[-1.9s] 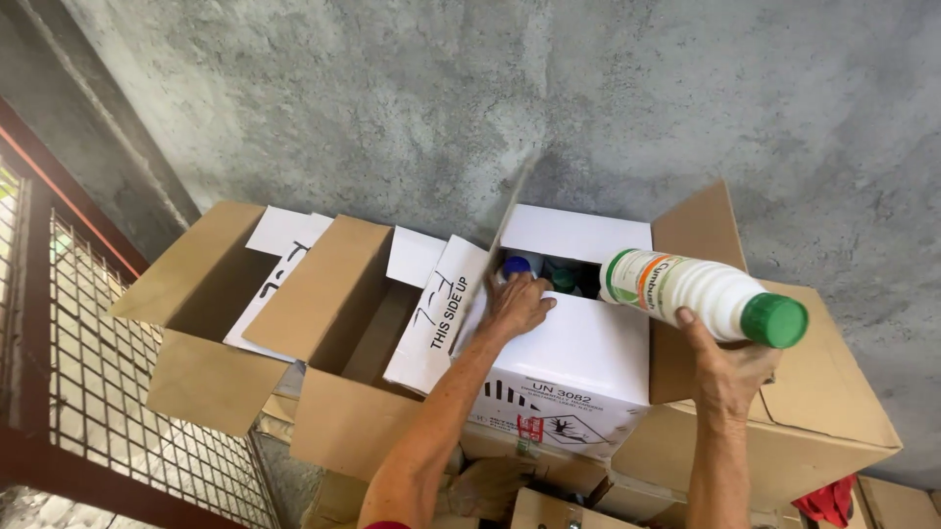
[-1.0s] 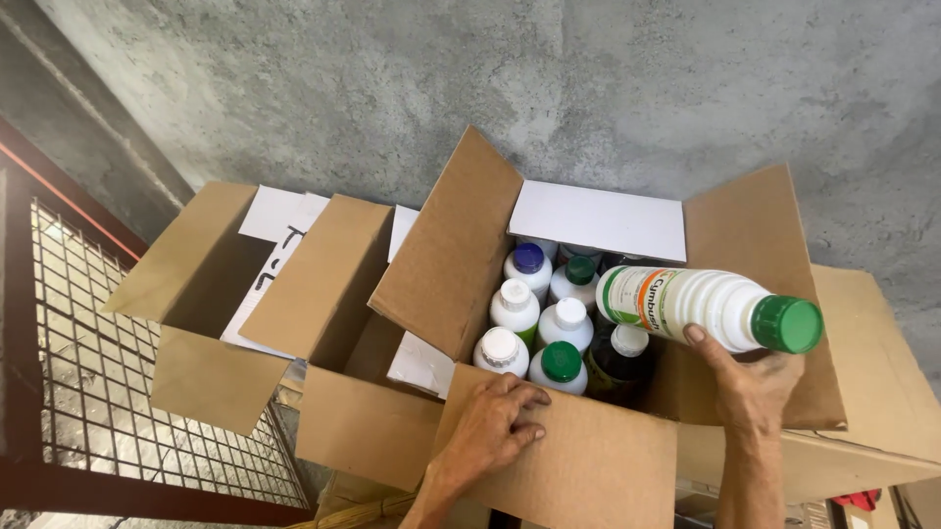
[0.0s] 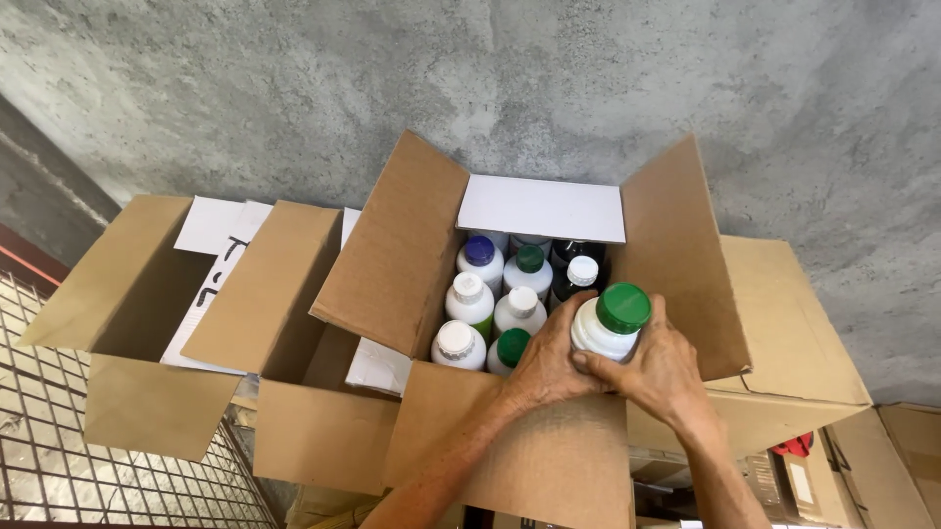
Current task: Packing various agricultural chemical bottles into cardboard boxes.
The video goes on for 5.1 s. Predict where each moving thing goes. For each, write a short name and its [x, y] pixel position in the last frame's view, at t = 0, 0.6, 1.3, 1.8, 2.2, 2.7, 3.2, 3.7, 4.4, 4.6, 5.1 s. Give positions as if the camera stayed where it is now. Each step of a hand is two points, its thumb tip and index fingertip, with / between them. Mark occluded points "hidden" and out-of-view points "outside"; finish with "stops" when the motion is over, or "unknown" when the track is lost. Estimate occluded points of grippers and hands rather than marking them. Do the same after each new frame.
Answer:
white Cymbush bottle with green cap: [609, 325] [522, 298] [488, 312] [524, 321] [535, 373] [490, 431] [581, 401] [524, 380] [257, 361] [244, 340] [355, 317]
white UN 3082 cardboard box: [529, 306] [529, 306] [529, 306] [529, 306] [535, 291] [539, 320] [532, 308] [551, 305] [518, 303] stops
open cardboard box marked THIS SIDE UP: [316, 338] [316, 338] [316, 338] [316, 338] [316, 338] [316, 338] [316, 338] [316, 338] [316, 338] [325, 317] [333, 318]
left hand: [619, 392]/[590, 289] [553, 323]/[495, 263] [525, 334]/[446, 264] [542, 382]/[473, 286] [392, 465]/[396, 450] [445, 416]/[415, 354] [443, 330]/[430, 303] [471, 400]/[470, 332] [274, 380]/[211, 340] [260, 351]/[201, 313] [356, 340]/[332, 295]
right hand: [580, 359]/[630, 308] [610, 312]/[606, 288] [578, 336]/[569, 315] [499, 387]/[542, 296] [505, 489]/[533, 346] outside/[509, 390] [553, 454]/[596, 385] [499, 440]/[540, 360] [343, 372]/[338, 334] [329, 364]/[328, 349] [356, 327]/[372, 287]

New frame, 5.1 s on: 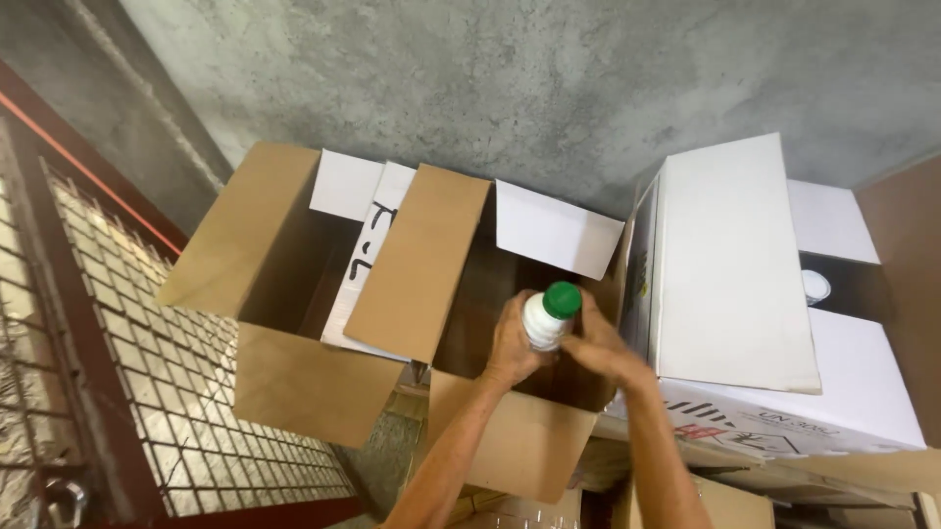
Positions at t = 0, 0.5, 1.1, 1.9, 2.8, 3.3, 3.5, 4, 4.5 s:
white Cymbush bottle with green cap: [547, 317] [576, 319] [558, 321] [569, 275] [578, 275] [578, 275] [578, 275] hidden hidden
left hand: [558, 347]/[532, 293] [567, 334]/[572, 297] [551, 261]/[549, 248] [549, 296]/[534, 278] [540, 374]/[543, 339] [538, 497]/[505, 451] outside/[497, 508] outside outside
right hand: [562, 333]/[574, 287] [564, 321]/[596, 314] [565, 318]/[596, 301] [586, 258]/[599, 256] [547, 377]/[562, 335] [537, 483]/[525, 426] outside/[517, 481] outside outside

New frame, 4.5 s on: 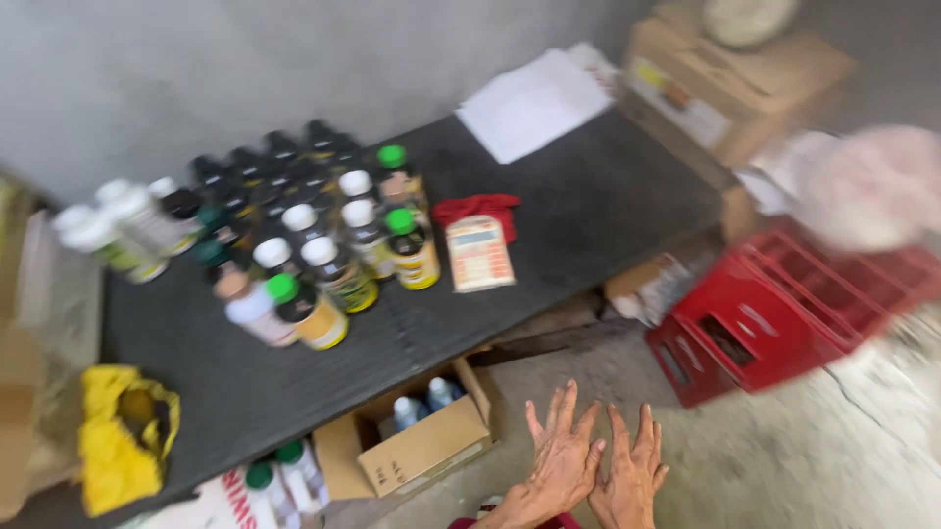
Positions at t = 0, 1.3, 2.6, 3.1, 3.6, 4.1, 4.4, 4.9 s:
left hand: [603, 443]/[594, 399] [272, 343]/[239, 320] [243, 316]/[230, 274] [249, 315]/[228, 275] [239, 302]/[227, 269] [230, 302]/[210, 264] [182, 285]/[155, 274] [95, 242]/[26, 216]
right hand: [592, 452]/[614, 407] [357, 363]/[343, 317] [339, 371]/[324, 338] [296, 394]/[278, 363] [263, 389]/[244, 352] [254, 366]/[246, 332] [224, 383]/[214, 348] [116, 303]/[95, 259]

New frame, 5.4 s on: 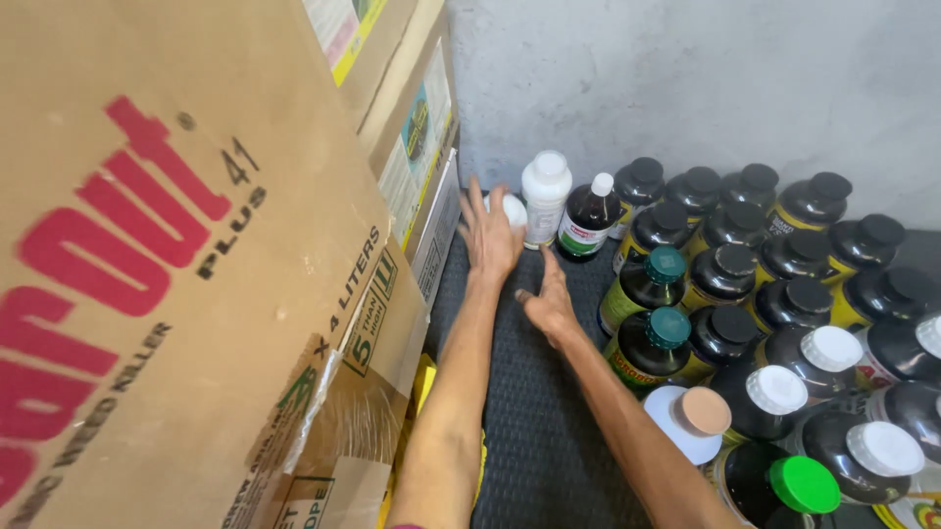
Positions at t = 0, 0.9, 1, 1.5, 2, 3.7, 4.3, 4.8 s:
white bottle with white cap and green-yellow label: [507, 217] [681, 521] [703, 513] [677, 496] outside hidden hidden hidden
left hand: [525, 227]/[510, 188] outside/[710, 481] outside/[727, 470] [643, 508]/[640, 492] outside unknown
right hand: [517, 295]/[544, 243] outside/[717, 493] outside/[751, 494] outside/[755, 481] outside unknown

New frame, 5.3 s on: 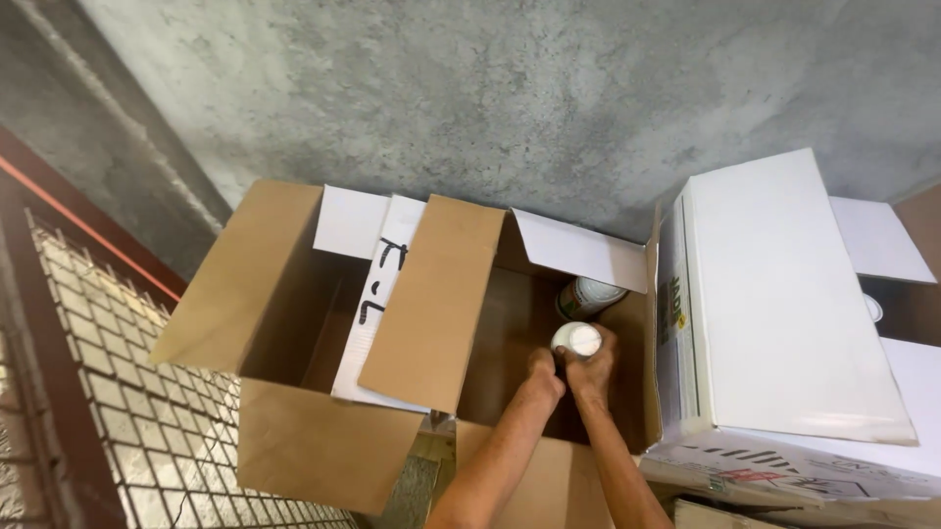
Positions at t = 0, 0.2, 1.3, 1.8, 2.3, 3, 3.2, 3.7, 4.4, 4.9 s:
white bottle with white cap and green-yellow label: [576, 344] [588, 330] [595, 333] [595, 333] hidden hidden hidden hidden hidden hidden
left hand: [554, 327]/[570, 326] [565, 329]/[576, 329] [561, 528]/[544, 468] outside outside unknown
right hand: [560, 346]/[593, 323] [574, 332]/[610, 316] outside/[544, 466] outside outside outside outside unknown

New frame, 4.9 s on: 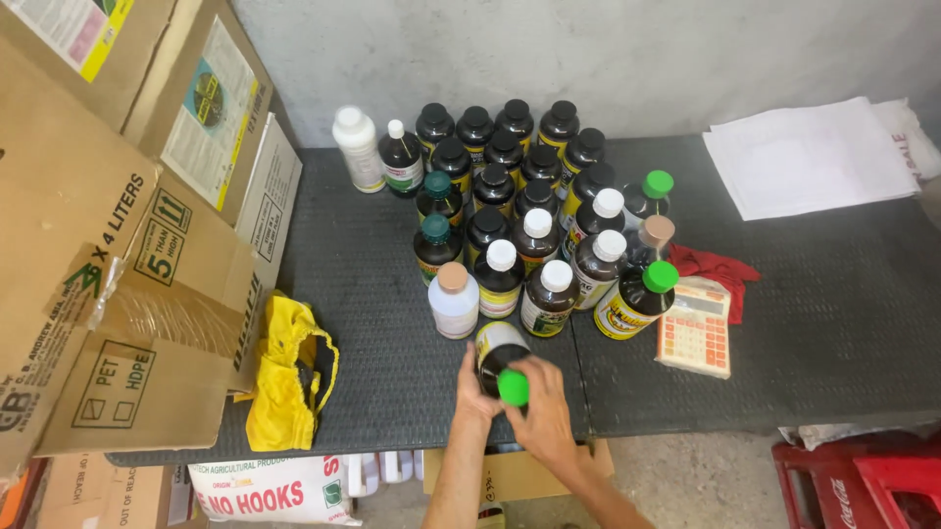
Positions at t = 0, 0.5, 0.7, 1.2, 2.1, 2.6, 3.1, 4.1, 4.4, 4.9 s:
dark bottle with green cap and orange label: [503, 361] [516, 355] [502, 324] [502, 325] [502, 325] [502, 325] [502, 325] [502, 325] [502, 325] hidden
dark bottle with green cap and yellow label: [635, 301] [635, 301] [635, 301] [641, 301] [577, 351] [590, 340] [603, 282] [603, 280] [603, 280] hidden
brown bottle with white cap and white-green label: [595, 269] [595, 269] [595, 269] [595, 269] [598, 265] [647, 317] [657, 339] [671, 399] [696, 453] outside
left hand: [469, 342]/[500, 341] [485, 338]/[516, 331] [477, 324]/[507, 314] [534, 367]/[538, 366] [551, 338]/[572, 332] [559, 324]/[586, 321] [572, 279]/[597, 273] [603, 368]/[631, 379] [652, 401]/[678, 416] outside
right hand: [508, 398]/[514, 362] [537, 380]/[548, 337] [582, 354]/[603, 316] [648, 292]/[677, 266] [599, 259]/[622, 224] [661, 310]/[684, 283] [677, 336]/[696, 305] [717, 403]/[746, 379] [743, 476]/[798, 460] outside

